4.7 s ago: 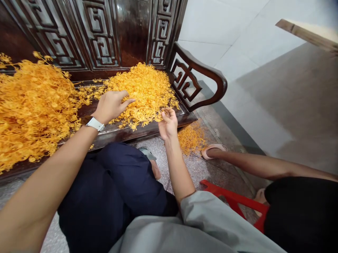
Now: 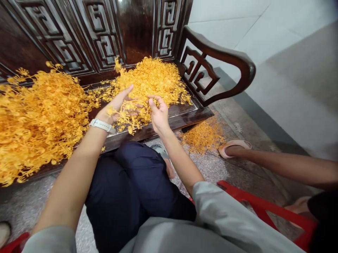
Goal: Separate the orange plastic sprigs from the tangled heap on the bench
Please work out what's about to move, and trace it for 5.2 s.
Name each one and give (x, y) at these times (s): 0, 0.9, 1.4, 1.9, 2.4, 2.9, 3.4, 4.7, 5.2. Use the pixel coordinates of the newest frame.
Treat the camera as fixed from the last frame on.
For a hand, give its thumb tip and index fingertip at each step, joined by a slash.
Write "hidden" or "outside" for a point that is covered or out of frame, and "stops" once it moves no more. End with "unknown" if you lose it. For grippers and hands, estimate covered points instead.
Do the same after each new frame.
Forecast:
orange plastic sprig bunch: (127, 105) (128, 121) (96, 90) (131, 95) (134, 102) (133, 100) (130, 100) (103, 75) (96, 76)
left hand: (130, 80)/(133, 86) (122, 100)/(117, 101) (100, 78)/(103, 94) (131, 87)/(128, 100) (131, 95)/(122, 104) (129, 92)/(121, 100) (128, 92)/(128, 101) (108, 90)/(110, 97) unknown
right hand: (149, 99)/(148, 98) (141, 131)/(146, 141) (159, 92)/(152, 106) (154, 71)/(138, 85) (142, 96)/(141, 96) (136, 101)/(138, 101) (133, 96)/(136, 104) (138, 128)/(142, 138) (158, 66)/(153, 69)

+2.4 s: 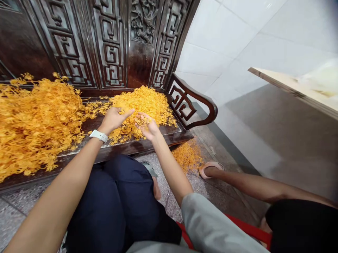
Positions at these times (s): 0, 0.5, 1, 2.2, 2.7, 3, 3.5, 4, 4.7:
orange plastic sprig bunch: (133, 118) (133, 117) (130, 116) (111, 93) (106, 93) (103, 93) (109, 105) (126, 110) (131, 110)
left hand: (131, 112)/(122, 118) (131, 110)/(123, 115) (129, 110)/(128, 117) (111, 105)/(112, 111) unknown
right hand: (141, 114)/(140, 114) (135, 117)/(136, 118) (134, 113)/(134, 120) (136, 140)/(137, 149) (155, 95)/(151, 96) (154, 94)/(152, 96) (148, 96)/(144, 96) (144, 97)/(139, 102) (144, 98)/(140, 98)

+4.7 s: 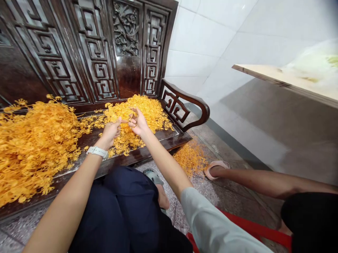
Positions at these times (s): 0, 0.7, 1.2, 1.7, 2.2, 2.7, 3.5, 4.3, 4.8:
orange plastic sprig bunch: (124, 121) (127, 127) (114, 119) (101, 119) (112, 109) (114, 110) (103, 109) (123, 114) (126, 124)
right hand: (136, 108)/(131, 109) (138, 111)/(137, 114) (131, 131)/(131, 139) (123, 184)/(120, 190) (142, 115)/(139, 115) (136, 122)/(131, 126) (129, 184)/(135, 197) (142, 131)/(134, 131) (133, 137)/(137, 136)

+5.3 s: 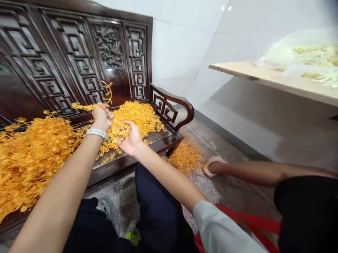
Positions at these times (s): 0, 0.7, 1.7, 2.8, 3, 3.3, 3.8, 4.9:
orange plastic sprig bunch: (106, 109) (66, 106) (94, 119) (79, 110) (76, 114) (77, 117) (61, 114) (82, 115)
left hand: (107, 103)/(105, 106) (68, 110)/(71, 113) (82, 113)/(87, 119) unknown
right hand: (124, 119)/(124, 125) (119, 104)/(123, 106) unknown

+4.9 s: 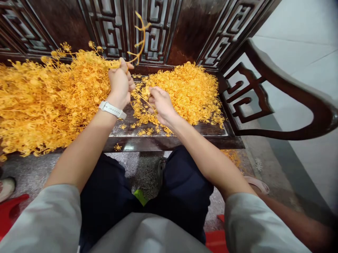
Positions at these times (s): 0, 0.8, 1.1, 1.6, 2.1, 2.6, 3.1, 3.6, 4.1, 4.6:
orange plastic sprig bunch: (133, 63) (131, 54) (131, 57) (131, 62) (160, 98) (163, 92) (170, 91) (166, 92) (168, 99) (173, 101)
left hand: (116, 52)/(125, 67) (123, 46)/(127, 67) unknown
right hand: (147, 79)/(151, 94) (152, 93)/(154, 107) unknown

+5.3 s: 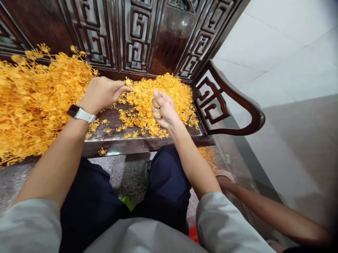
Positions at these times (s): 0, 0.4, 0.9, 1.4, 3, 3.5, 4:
orange plastic sprig bunch: (137, 90) (108, 75) (142, 101) (153, 108) (146, 94) (146, 85) (146, 72)
left hand: (126, 88)/(118, 93) (102, 78)/(103, 82) (139, 101)/(131, 107) (148, 110)/(135, 113) (144, 91)/(138, 98) unknown
right hand: (152, 84)/(158, 96) (165, 87)/(166, 93) (153, 90)/(149, 91) (158, 86)/(161, 100) (156, 102)/(153, 109) unknown

